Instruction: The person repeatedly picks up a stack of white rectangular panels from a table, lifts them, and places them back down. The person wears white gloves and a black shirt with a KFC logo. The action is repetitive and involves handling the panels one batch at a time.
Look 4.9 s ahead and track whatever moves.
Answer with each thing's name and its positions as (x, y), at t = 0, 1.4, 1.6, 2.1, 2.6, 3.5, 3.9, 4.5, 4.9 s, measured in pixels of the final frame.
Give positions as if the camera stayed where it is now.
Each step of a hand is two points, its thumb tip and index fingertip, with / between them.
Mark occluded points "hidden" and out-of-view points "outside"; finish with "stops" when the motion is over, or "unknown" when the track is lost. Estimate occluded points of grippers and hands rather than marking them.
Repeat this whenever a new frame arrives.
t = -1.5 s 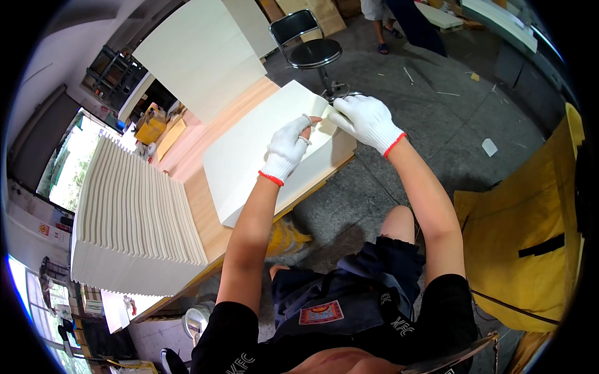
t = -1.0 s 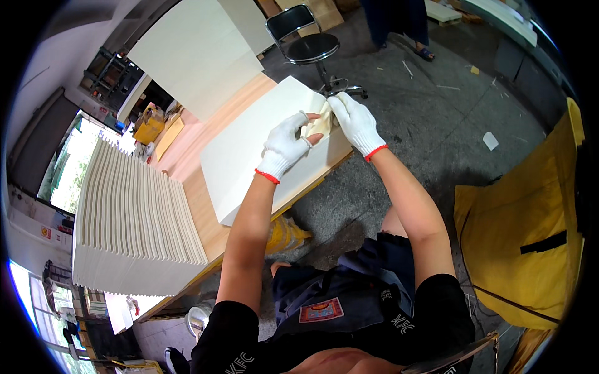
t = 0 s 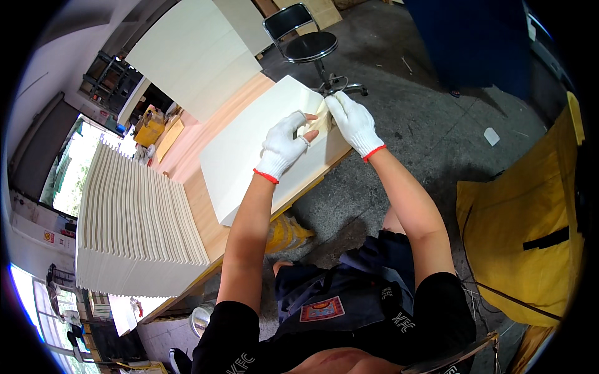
batch of white paper sheets: (258, 145) (236, 109) (157, 131) (149, 168) (130, 154) (55, 155) (86, 210) (82, 226) (80, 226)
left hand: (315, 132)/(312, 119) (236, 123)/(227, 121) (156, 146)/(157, 144) (136, 181)/(139, 181) (124, 166)/(129, 169) (40, 252)/(32, 240) (74, 262)/(75, 256) (83, 272)/(81, 266) (84, 272)/(81, 267)
right hand: (330, 101)/(331, 100) (281, 143)/(289, 130) (234, 203)/(236, 171) (231, 228)/(223, 186) (217, 225)/(210, 178) (65, 138)/(64, 121) (84, 183)/(106, 160) (82, 233)/(83, 218) (85, 233)/(86, 219)

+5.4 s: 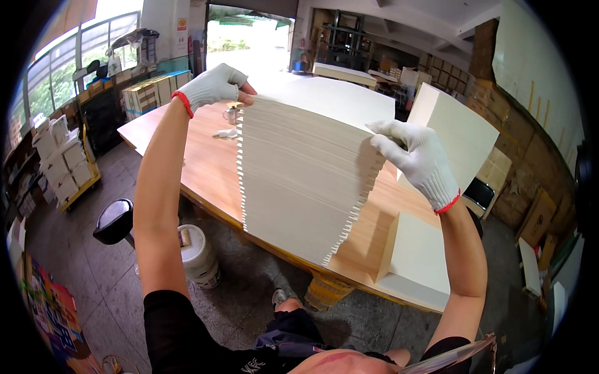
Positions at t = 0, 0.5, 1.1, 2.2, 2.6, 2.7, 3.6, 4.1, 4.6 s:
batch of white paper sheets: (321, 96) (320, 96) (320, 98) (321, 96) (348, 106) (348, 106) hidden hidden hidden
left hand: (246, 103)/(248, 94) (246, 103)/(246, 95) (245, 103)/(245, 96) (245, 102)/(245, 92) (346, 233)/(345, 234) (385, 280)/(390, 283) (446, 279)/(454, 278) (450, 288)/(457, 279) (453, 283)/(461, 275)
right hand: (378, 140)/(375, 130) (378, 142)/(374, 130) (378, 143)/(373, 131) (373, 140)/(372, 127) (439, 246)/(445, 231) (460, 269)/(468, 260) (471, 275)/(468, 281) (476, 281)/(468, 283) (475, 281)/(468, 283)

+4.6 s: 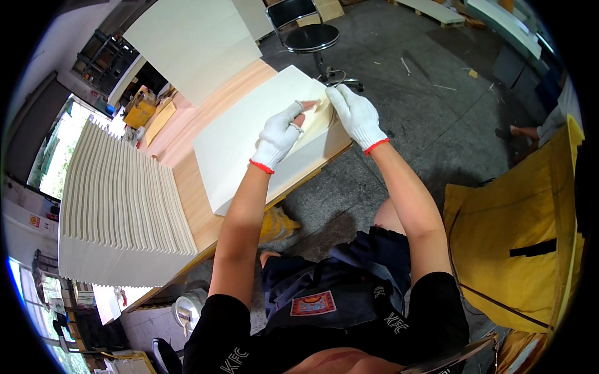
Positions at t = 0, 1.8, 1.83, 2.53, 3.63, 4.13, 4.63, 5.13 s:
left hand: (309, 122)/(310, 104) (311, 121)/(311, 106) (309, 119)/(309, 105) (309, 121)/(312, 111) (321, 132)/(313, 112) (310, 121)/(314, 106) (319, 129)/(314, 115) (306, 120)/(317, 108)
right hand: (331, 92)/(334, 96) (329, 95)/(335, 97) (328, 95)/(335, 98) (329, 96)/(335, 98) (328, 95)/(336, 100) (329, 95)/(336, 101) (329, 95)/(335, 101) (331, 107)/(341, 104)

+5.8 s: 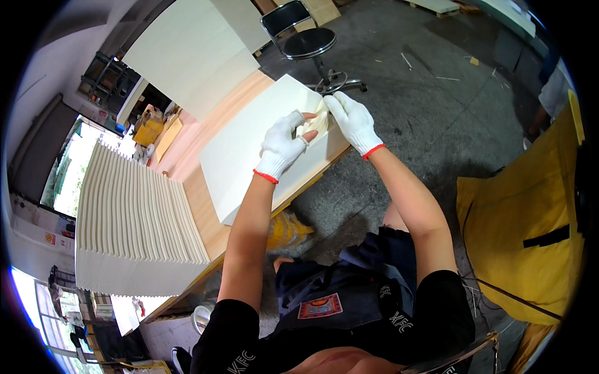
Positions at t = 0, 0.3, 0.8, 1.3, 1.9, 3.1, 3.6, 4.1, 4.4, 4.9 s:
batch of white paper sheets: (257, 144) (258, 142) (147, 145) (137, 185) (123, 127) (72, 255) stops
left hand: (314, 133)/(311, 117) (305, 139)/(311, 113) (159, 144)/(154, 142) (127, 182)/(126, 181) (139, 147)/(106, 137) (79, 273)/(79, 265) stops
right hand: (328, 98)/(331, 105) (340, 95)/(348, 97) (226, 210)/(231, 174) (231, 227)/(223, 186) (227, 161)/(198, 136) (75, 236)/(83, 208) (82, 235)/(84, 222) stops

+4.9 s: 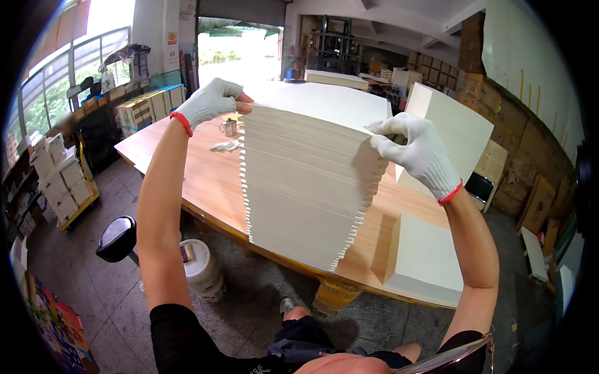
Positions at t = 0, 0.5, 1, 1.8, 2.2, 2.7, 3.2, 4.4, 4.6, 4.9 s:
batch of white paper sheets: (315, 101) (315, 102) (368, 113) hidden hidden hidden hidden hidden hidden hidden
left hand: (249, 110)/(248, 104) (243, 111)/(244, 104) (234, 98)/(234, 80) (451, 275)/(457, 273) (457, 276)/(461, 274) (455, 282)/(461, 273) (455, 284)/(460, 277) (460, 279)/(464, 273) stops
right hand: (377, 141)/(373, 132) (378, 143)/(373, 131) (390, 190)/(398, 165) (474, 276)/(478, 276) (481, 277)/(472, 282) stops

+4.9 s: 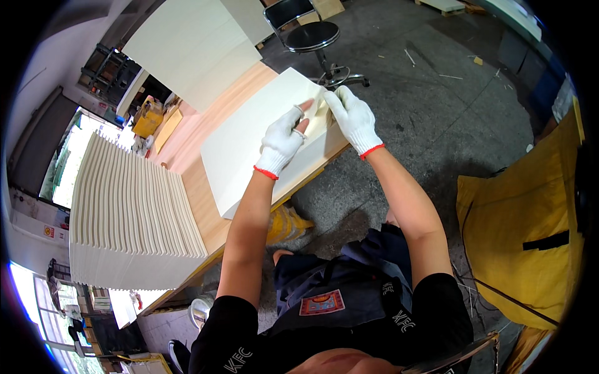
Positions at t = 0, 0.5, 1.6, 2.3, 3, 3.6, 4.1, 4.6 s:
batch of white paper sheets: (257, 136) (258, 136) (260, 135) (259, 135) (260, 136) (260, 135) (260, 136) (130, 160)
left hand: (309, 123)/(310, 111) (315, 129)/(312, 114) (308, 122)/(314, 110) (308, 121)/(311, 110) (302, 120)/(311, 106) (314, 127)/(315, 113) (296, 136)/(301, 104) (150, 152)/(145, 147)
right hand: (329, 93)/(334, 101) (330, 92)/(334, 99) (329, 93)/(335, 103) (327, 94)/(335, 103) (333, 112)/(345, 103) (332, 91)/(337, 103) (352, 86)/(358, 88) (220, 204)/(223, 164)

